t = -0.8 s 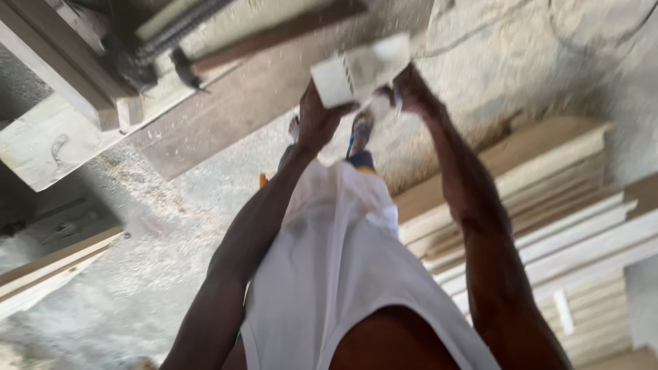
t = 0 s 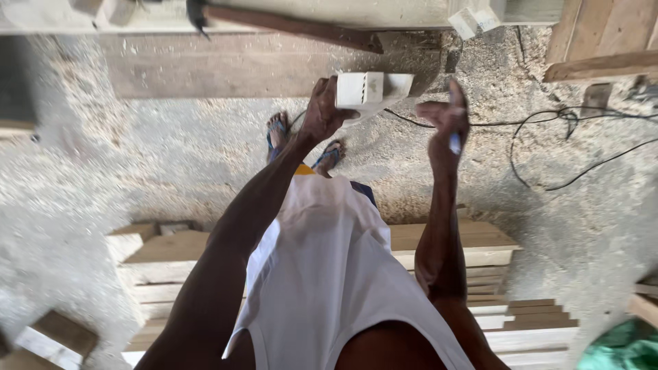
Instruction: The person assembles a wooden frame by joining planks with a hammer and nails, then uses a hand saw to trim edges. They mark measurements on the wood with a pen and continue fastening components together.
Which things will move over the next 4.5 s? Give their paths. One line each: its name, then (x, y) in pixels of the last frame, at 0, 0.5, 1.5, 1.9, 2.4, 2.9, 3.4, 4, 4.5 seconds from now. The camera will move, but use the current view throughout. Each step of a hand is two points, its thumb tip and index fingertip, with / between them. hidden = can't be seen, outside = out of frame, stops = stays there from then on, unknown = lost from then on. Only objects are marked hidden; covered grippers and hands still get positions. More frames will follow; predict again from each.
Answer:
blue ballpoint pen: (454, 128) (377, 145) (364, 141) (363, 137) (384, 139) (408, 126) (410, 129) (410, 135) (407, 135)
left hand: (358, 117)/(348, 81) (355, 114)/(340, 80) (345, 111)/(336, 81) stops
right hand: (459, 112)/(446, 86) (359, 131)/(361, 115) (344, 121)/(347, 116) (347, 115)/(352, 109) (370, 114)/(376, 107) (394, 104)/(399, 98) (394, 108)/(400, 103) (395, 109)/(403, 106) (393, 113)/(401, 109)

